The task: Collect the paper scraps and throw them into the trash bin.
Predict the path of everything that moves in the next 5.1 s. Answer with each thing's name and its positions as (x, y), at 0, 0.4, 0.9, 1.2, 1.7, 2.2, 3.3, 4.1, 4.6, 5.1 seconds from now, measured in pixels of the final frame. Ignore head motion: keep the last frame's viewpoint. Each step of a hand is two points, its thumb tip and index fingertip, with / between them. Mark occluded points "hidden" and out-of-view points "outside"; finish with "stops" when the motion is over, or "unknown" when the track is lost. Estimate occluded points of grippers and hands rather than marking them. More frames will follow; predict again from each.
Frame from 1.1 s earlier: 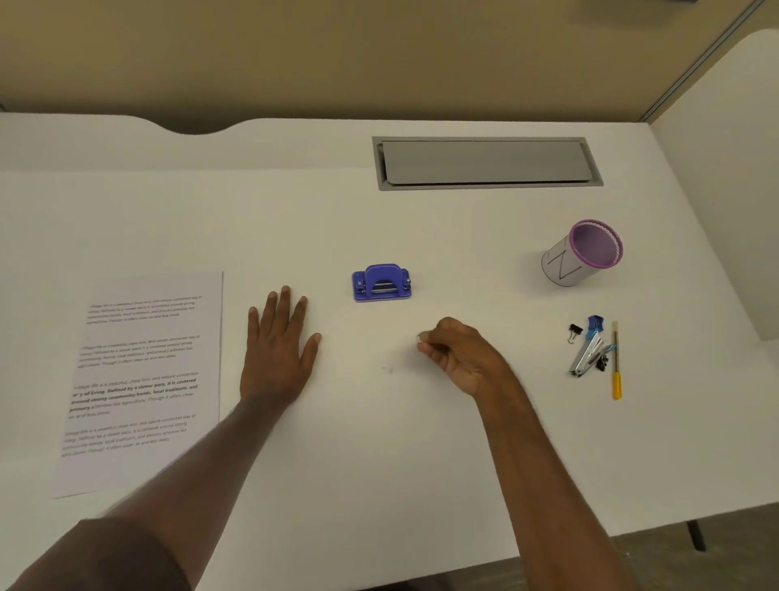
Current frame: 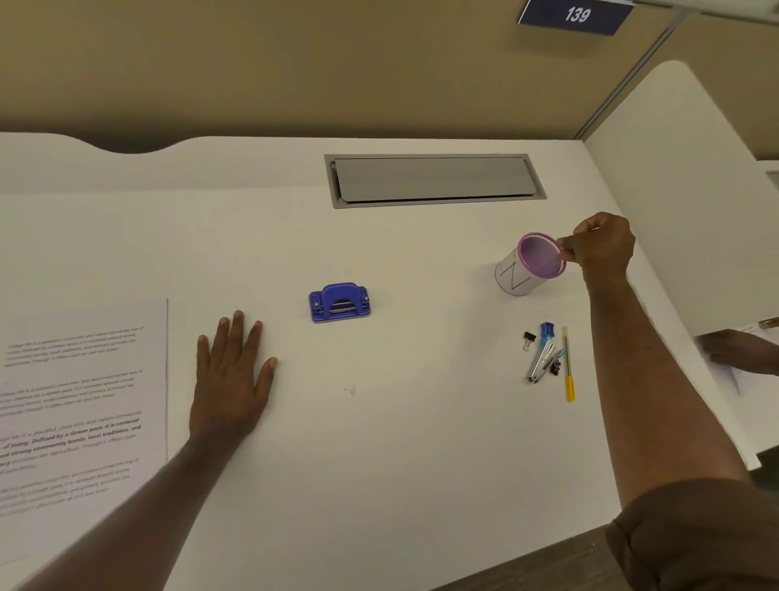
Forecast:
tiny white paper scrap: (353, 390) (353, 390) (353, 390) (353, 390) (353, 390) (353, 390) (340, 386) hidden hidden (538, 248)
right hand: (562, 245)/(575, 238) (559, 244)/(570, 237) (419, 324)/(417, 327) (371, 350)/(362, 376) (375, 374)/(390, 397) (374, 372)/(367, 368) (365, 396)/(348, 392) (424, 320)/(426, 316) (556, 255)/(556, 250) (554, 243)/(555, 243)

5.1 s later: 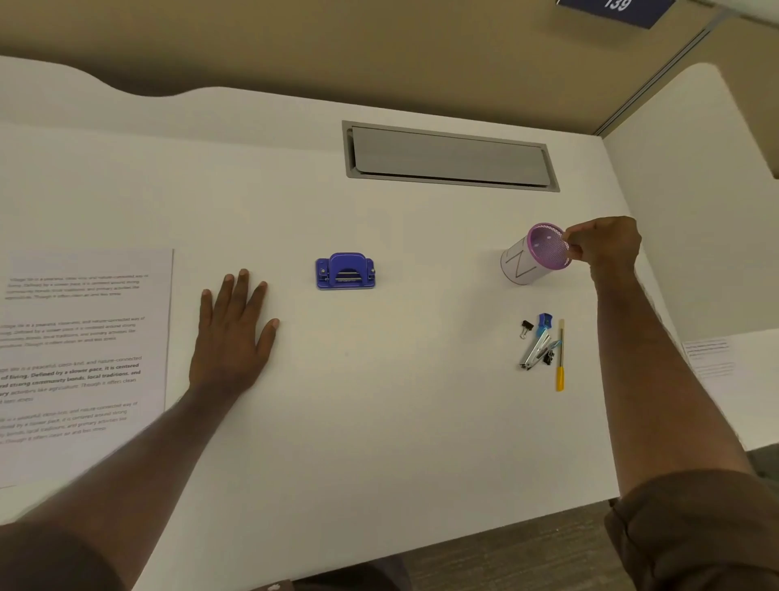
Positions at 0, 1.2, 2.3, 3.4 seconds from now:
right hand: (564, 235)/(565, 235) (559, 216)/(565, 221) (356, 352)/(357, 354) (565, 241)/(568, 245)

